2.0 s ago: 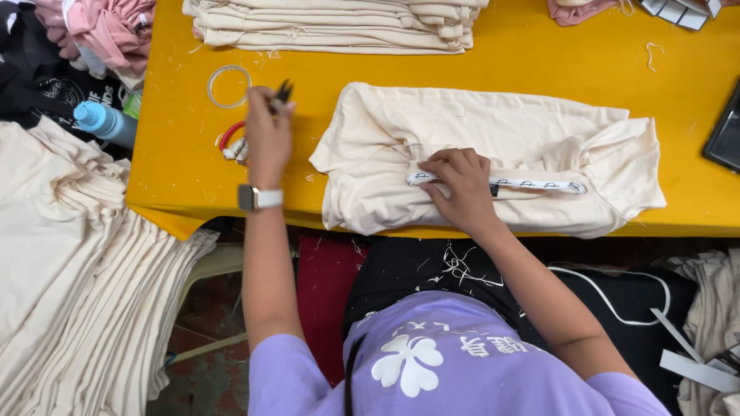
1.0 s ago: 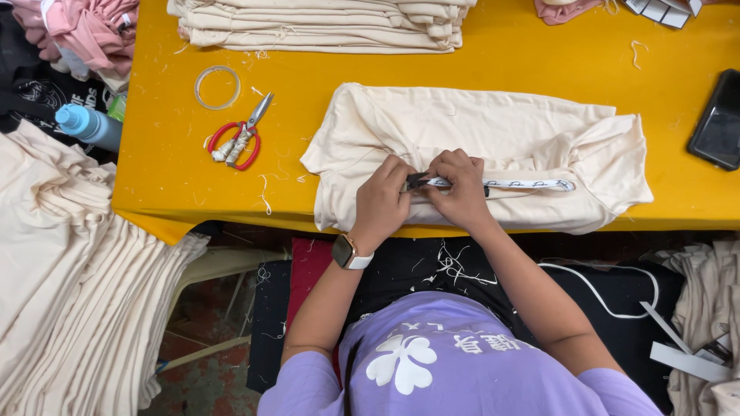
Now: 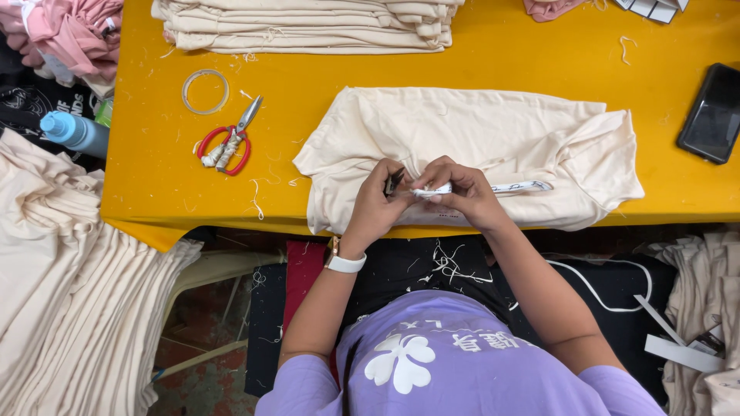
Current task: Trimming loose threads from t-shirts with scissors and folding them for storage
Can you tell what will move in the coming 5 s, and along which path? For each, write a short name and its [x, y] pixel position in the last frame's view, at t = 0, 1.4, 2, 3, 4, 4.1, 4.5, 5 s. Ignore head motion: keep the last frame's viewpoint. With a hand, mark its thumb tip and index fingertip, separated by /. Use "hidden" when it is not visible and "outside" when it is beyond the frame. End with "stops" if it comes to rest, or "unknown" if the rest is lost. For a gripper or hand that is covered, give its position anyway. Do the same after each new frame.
black thread snips: [391, 186] [414, 181] [408, 156] [500, 180] [482, 187] [485, 183] [481, 182] [493, 189]
left hand: [420, 196]/[405, 179] [419, 188]/[419, 172] [419, 177]/[413, 153] [490, 182]/[505, 176] [470, 193]/[480, 180] [471, 190]/[483, 179] [485, 193]/[478, 177] [495, 196]/[488, 182]
right hand: [427, 198]/[429, 194] [425, 199]/[428, 193] [505, 191]/[509, 175] [504, 200]/[512, 205] [499, 193]/[498, 191] [502, 192]/[500, 190] [510, 185]/[508, 189] [509, 182]/[510, 187]

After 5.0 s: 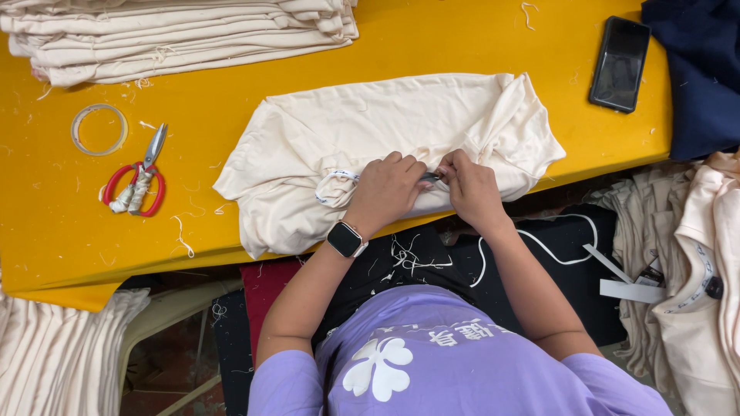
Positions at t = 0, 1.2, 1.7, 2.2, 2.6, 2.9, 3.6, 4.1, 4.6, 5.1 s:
black thread snips: [427, 177] [419, 173] [426, 175] [429, 175] [418, 181] [412, 193] [435, 189] [424, 194] [425, 191] [386, 177]
left hand: [429, 184]/[421, 170] [422, 178]/[415, 169] [427, 181]/[423, 170] [428, 180]/[424, 170] [420, 191]/[420, 175] [419, 203]/[420, 190] [438, 196]/[435, 187] [429, 202]/[424, 185] [428, 196]/[424, 187] [412, 187]/[394, 182]
right hand: [442, 166]/[444, 170] [444, 178]/[445, 174] [445, 172]/[445, 173] [447, 170]/[446, 171] [444, 195]/[451, 181] [446, 194]/[451, 188] [447, 196]/[450, 194] [445, 199]/[448, 195] [443, 199]/[448, 195] [457, 197]/[457, 168]

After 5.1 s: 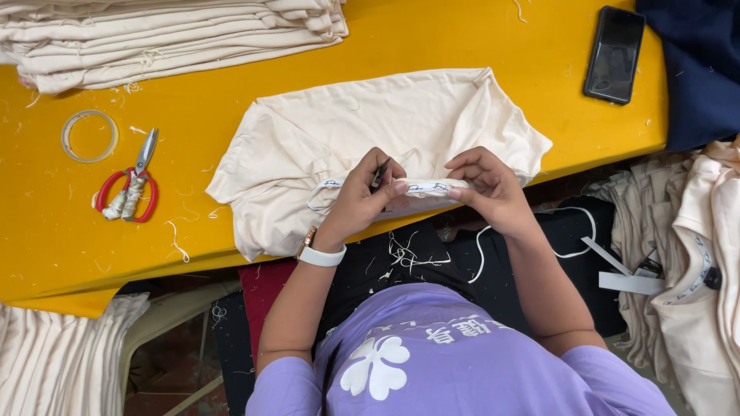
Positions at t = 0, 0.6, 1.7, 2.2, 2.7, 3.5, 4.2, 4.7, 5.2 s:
black thread snips: [379, 174] [375, 176] [388, 177] [415, 196] [421, 196] [424, 195] [425, 195] [424, 197] [417, 199]
left hand: [405, 183]/[388, 180] [405, 181]/[389, 180] [411, 187]/[396, 181] [423, 203]/[406, 192] [428, 204]/[413, 192] [430, 203]/[413, 193] [428, 201]/[411, 192] [429, 202]/[412, 193] [419, 194]/[427, 192]
right hand: [451, 193]/[451, 164] [457, 181]/[449, 168] [431, 198]/[434, 195] [429, 204]/[437, 202] [429, 207]/[435, 205] stops

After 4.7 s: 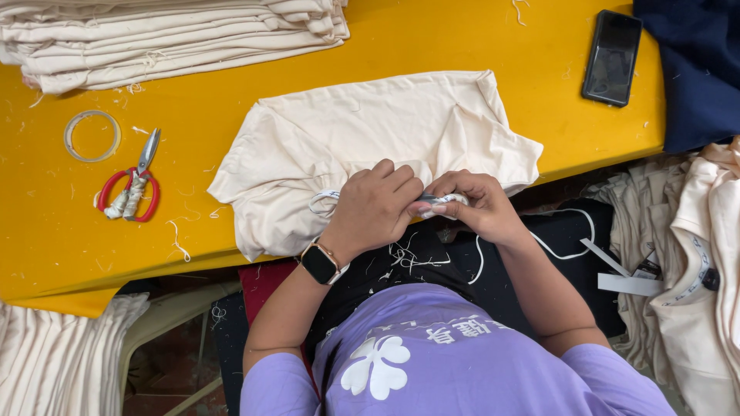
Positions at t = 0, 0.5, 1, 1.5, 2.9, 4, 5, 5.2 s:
cream t-shirt with FUBU print: [375, 153] [374, 153] [374, 154] [375, 154] [375, 149] [381, 148] [392, 151] [392, 148]
black thread snips: [424, 199] [417, 201] [423, 200] [426, 201] [407, 190] [414, 191] [383, 102] [387, 92]
left hand: [429, 204]/[412, 195] [419, 196]/[427, 194] [429, 206]/[418, 190] [431, 204]/[420, 189] [404, 194]/[400, 179] [431, 211]/[421, 194] [406, 100]/[388, 103] [409, 86]/[390, 93]
right hand: [430, 211]/[435, 208] [431, 210]/[436, 211] [430, 211]/[435, 212] [433, 210]/[436, 210] [437, 201]/[437, 198] [449, 209]/[457, 181] [475, 148]/[448, 162] [478, 143]/[446, 152]

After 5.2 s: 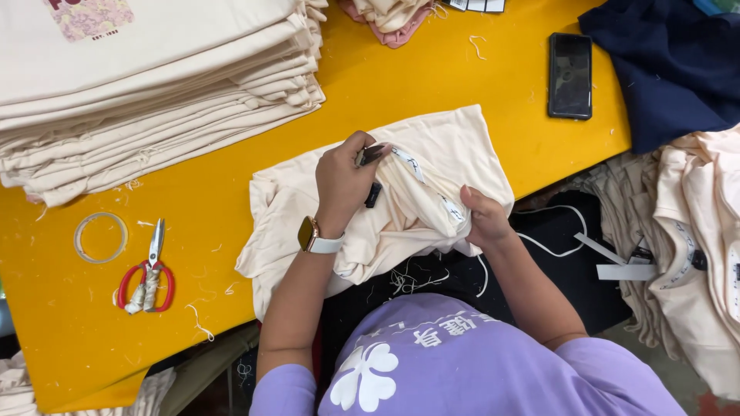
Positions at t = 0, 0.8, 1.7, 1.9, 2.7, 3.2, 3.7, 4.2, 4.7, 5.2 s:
cream t-shirt with FUBU print: [384, 202] [379, 206] [372, 198] [377, 200] [372, 209] [371, 218] [377, 217] [399, 253] [395, 223] [372, 195]
black thread snips: [370, 155] [335, 243] [330, 278] [227, 244] [240, 254] [301, 305] [327, 311] [317, 398] [224, 185] [209, 204]
left hand: [389, 147]/[373, 155] [345, 247]/[335, 244] [337, 262]/[314, 249] [257, 226]/[236, 222] [281, 249]/[267, 231] [323, 292]/[305, 270] [347, 294]/[326, 276] [297, 357]/[275, 327] [220, 182]/[216, 165] [216, 179]/[193, 171]
right hand: [462, 183]/[433, 195] [453, 202]/[462, 190] [331, 220]/[318, 213] [329, 220]/[313, 219] [363, 235]/[372, 204] [376, 251]/[368, 238] [372, 278]/[372, 247] [524, 255]/[510, 247] [549, 206]/[539, 187] [536, 120]/[538, 140]

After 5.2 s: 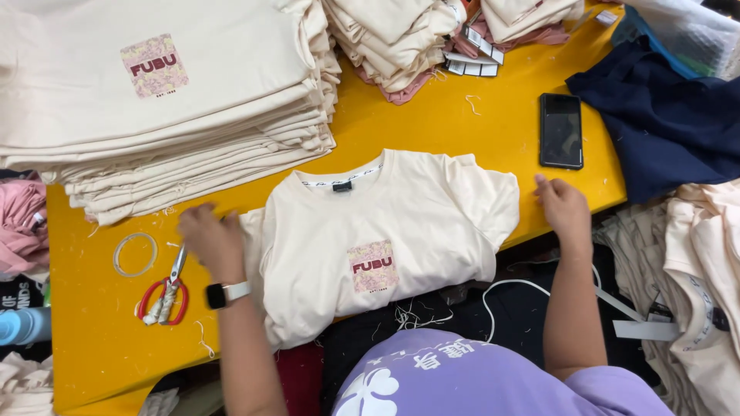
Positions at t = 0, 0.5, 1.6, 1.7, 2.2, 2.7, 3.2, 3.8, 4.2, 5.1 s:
cream t-shirt with FUBU print: [376, 237] [396, 232] [367, 240] [368, 237] [369, 240] [372, 236] [364, 247] stops
left hand: [238, 215]/[219, 206] [395, 159]/[371, 127] [351, 220]/[346, 211] [371, 235]/[352, 209] [354, 267]/[352, 245] [374, 262]/[370, 255] [327, 264]/[326, 234] [337, 283]/[347, 253] [369, 286]/[355, 268] [168, 304]/[148, 302]
right hand: [531, 174]/[535, 192] [548, 200]/[570, 148] [438, 179]/[421, 167] [427, 191]/[413, 180] [423, 233]/[415, 220] [469, 265]/[468, 260] [474, 234]/[460, 229] [483, 227]/[467, 239] [499, 232]/[482, 266] [385, 262]/[402, 210]

